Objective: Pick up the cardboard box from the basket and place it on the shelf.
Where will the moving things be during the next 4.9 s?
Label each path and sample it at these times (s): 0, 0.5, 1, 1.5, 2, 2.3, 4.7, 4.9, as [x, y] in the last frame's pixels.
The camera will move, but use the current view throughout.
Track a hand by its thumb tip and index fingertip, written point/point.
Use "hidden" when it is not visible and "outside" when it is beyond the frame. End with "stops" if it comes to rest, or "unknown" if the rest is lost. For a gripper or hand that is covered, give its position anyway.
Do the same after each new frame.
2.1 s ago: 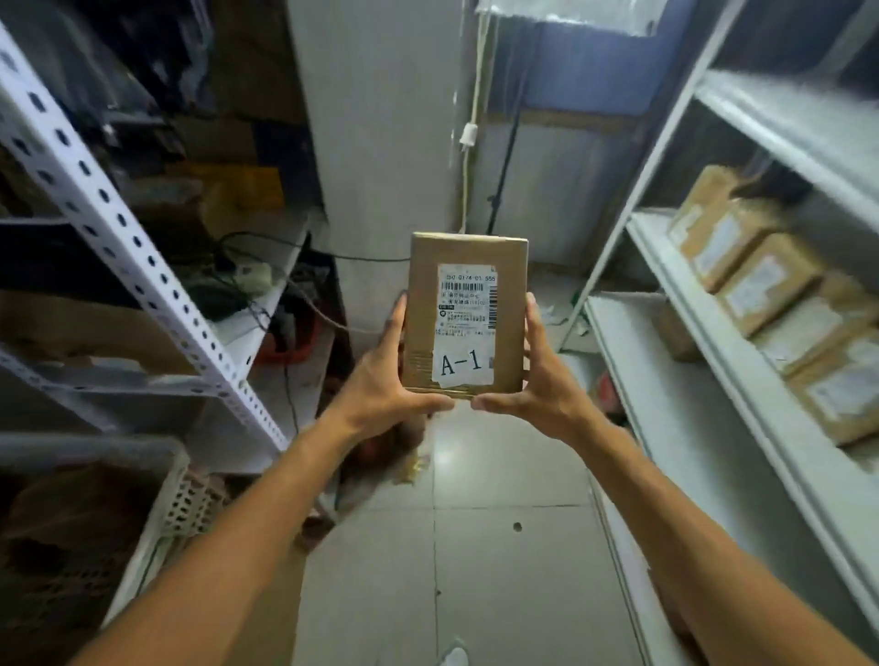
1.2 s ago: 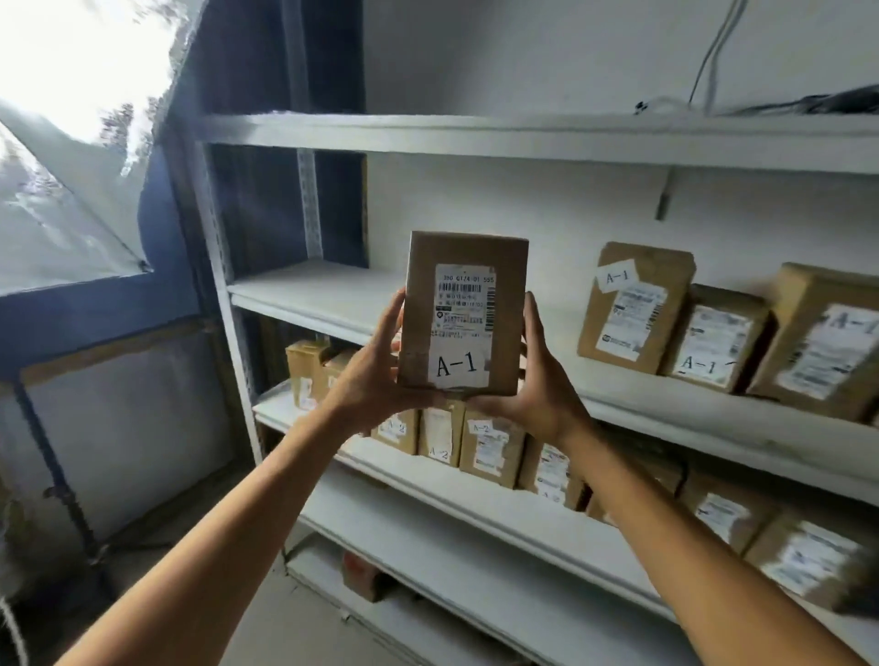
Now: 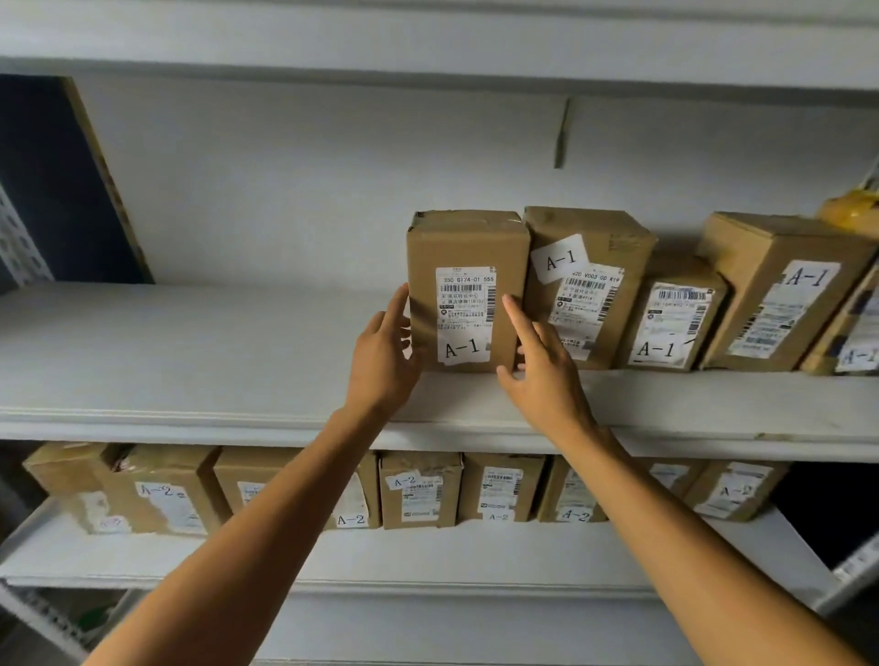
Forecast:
left hand: [422, 346]/[407, 283] [390, 363]/[375, 306] outside unknown
right hand: [499, 370]/[509, 292] [450, 377]/[463, 331] [93, 536]/[88, 488] outside unknown

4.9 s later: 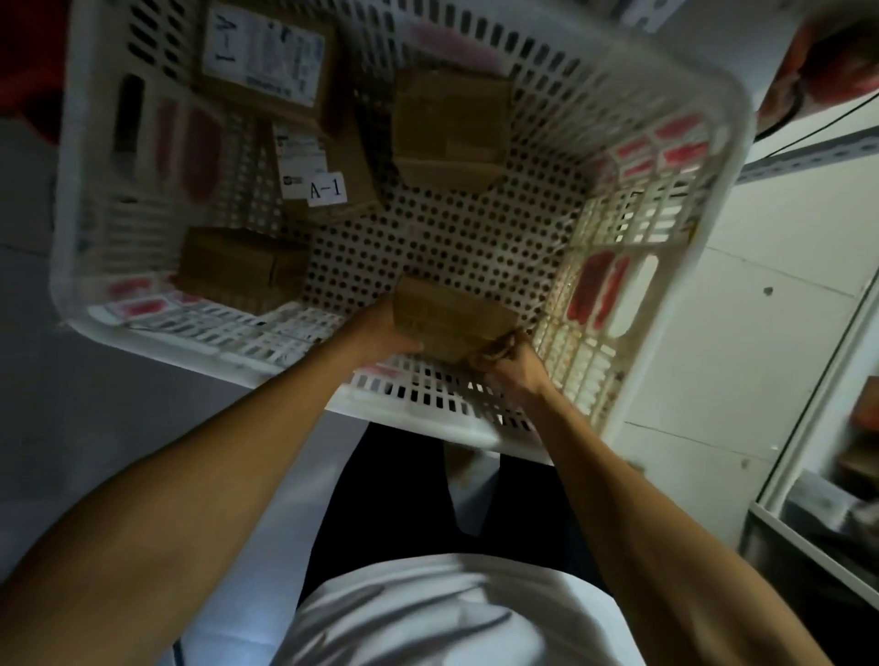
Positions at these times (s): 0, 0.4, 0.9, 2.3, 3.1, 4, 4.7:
cardboard box with slanted red-marked label: [452, 321] [452, 322] [451, 338] [711, 587] [673, 565] [691, 589] outside
left hand: [423, 347]/[420, 314] [430, 344]/[408, 297] [426, 372]/[374, 293] [617, 549]/[562, 528] [642, 545]/[508, 554] [709, 566]/[548, 562] outside
right hand: [459, 357]/[494, 328] [469, 362]/[492, 318] [480, 381]/[505, 319] [701, 505]/[716, 434] [684, 539]/[671, 401] [734, 571]/[645, 442] outside

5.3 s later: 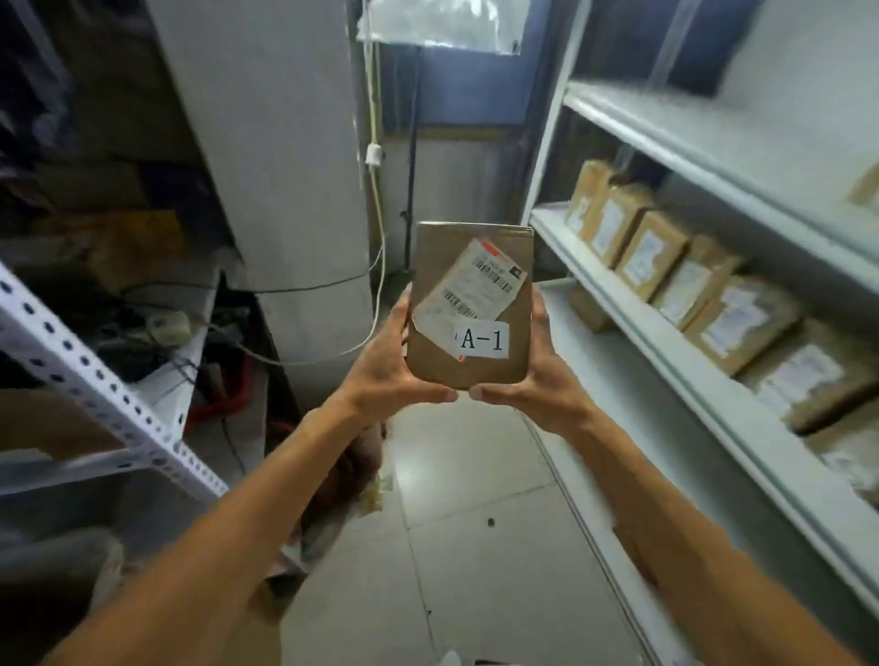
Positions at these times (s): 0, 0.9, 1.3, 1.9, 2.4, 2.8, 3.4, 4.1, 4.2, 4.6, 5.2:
cardboard box with slanted red-marked label: [471, 305] [768, 1] [835, 47] [832, 95] [860, 96] [866, 97] [866, 97] hidden hidden hidden hidden
left hand: [465, 398]/[417, 290] [704, 105]/outside [752, 132]/[797, 20] [768, 158]/[795, 80] [791, 142]/[815, 96] [772, 135]/[802, 106] [537, 123]/[532, 110] [415, 244]/[384, 231] [401, 278]/[365, 268] [329, 462]/[278, 480] outside
right hand: [474, 395]/[523, 287] [707, 109]/outside [768, 132]/outside [788, 162]/outside [825, 178]/outside [786, 173]/[811, 153] [557, 129]/[566, 106] [444, 236]/[422, 212] [432, 262]/[404, 236] [370, 385]/[304, 361] [208, 573]/[85, 554]

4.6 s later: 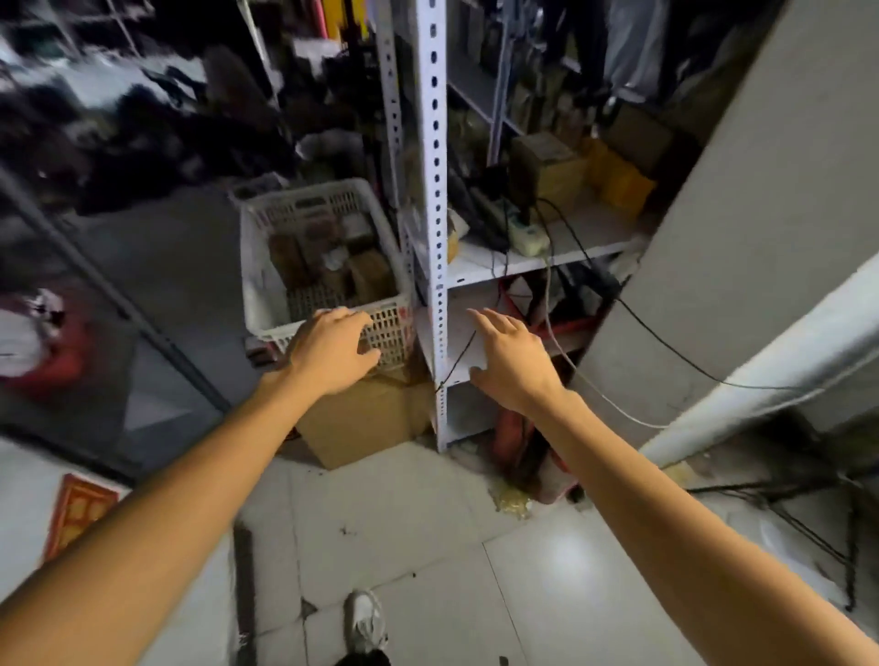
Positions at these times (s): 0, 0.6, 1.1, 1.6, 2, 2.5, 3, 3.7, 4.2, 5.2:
cardboard box marked 0180 and 80: [369, 275] [369, 275] [369, 275] [369, 275] [369, 275] [351, 280] [311, 249] [245, 281] [243, 292] [265, 288]
left hand: [380, 347]/[369, 321] [239, 299]/[233, 273] [277, 251]/[274, 229] [300, 236]/[305, 230] [334, 245]/[339, 243] [342, 265]/[344, 262] [290, 246]/[289, 228] [233, 303]/[211, 283] [235, 277]/[228, 259] [238, 288]/[229, 279]
right hand: [472, 372]/[471, 305] [326, 313]/[329, 251] [334, 266]/[341, 241] [335, 250]/[361, 226] [353, 252]/[370, 260] [334, 260]/[361, 279] [290, 253]/[319, 251] [239, 296]/[270, 273] [230, 295]/[263, 281] [244, 290]/[268, 286]

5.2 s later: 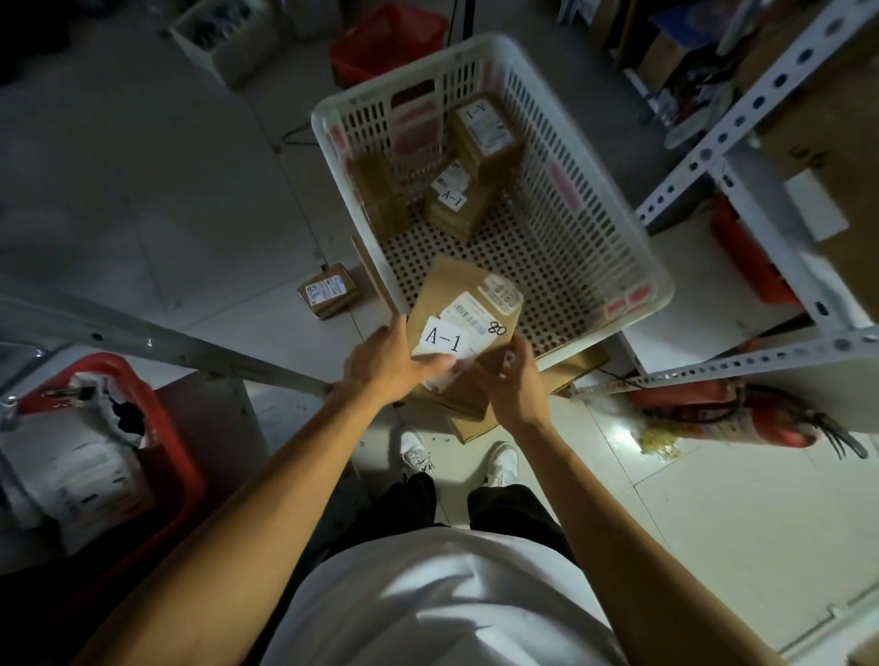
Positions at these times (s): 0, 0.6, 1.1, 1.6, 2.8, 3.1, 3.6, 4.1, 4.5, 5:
cardboard box marked 0180 and 80: [463, 327] [536, 357] [738, 450] outside hidden hidden hidden hidden hidden hidden
left hand: [451, 358]/[405, 324] [534, 450]/[481, 341] [669, 519]/[683, 390] outside unknown
right hand: [464, 363]/[493, 342] [536, 444]/[574, 343] [665, 519]/[793, 477] outside unknown

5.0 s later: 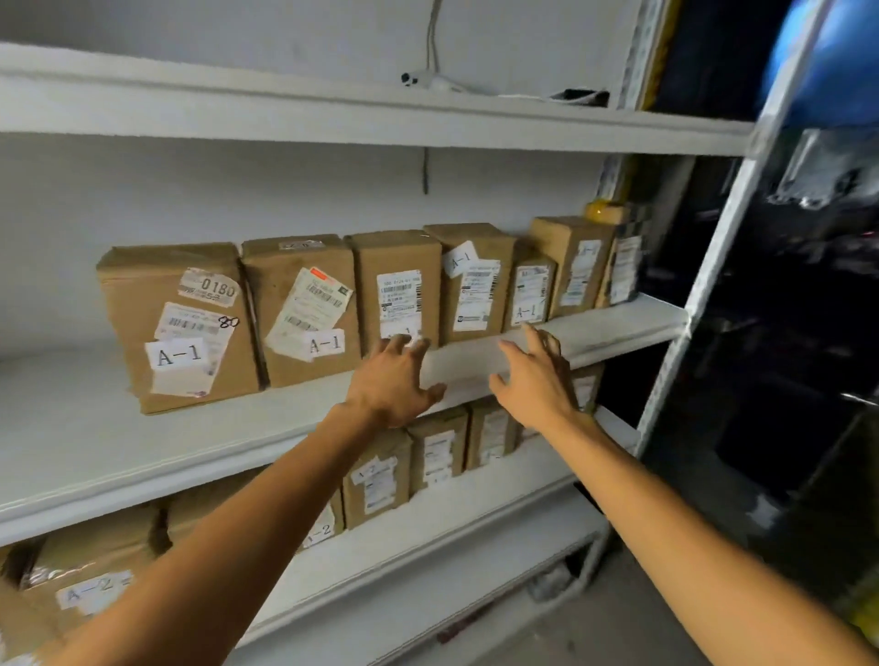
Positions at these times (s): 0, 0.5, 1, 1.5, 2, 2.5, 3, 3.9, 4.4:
left hand: [447, 384]/[428, 336] [804, 430]/[786, 370] outside unknown
right hand: [493, 369]/[504, 339] [877, 447]/outside outside unknown

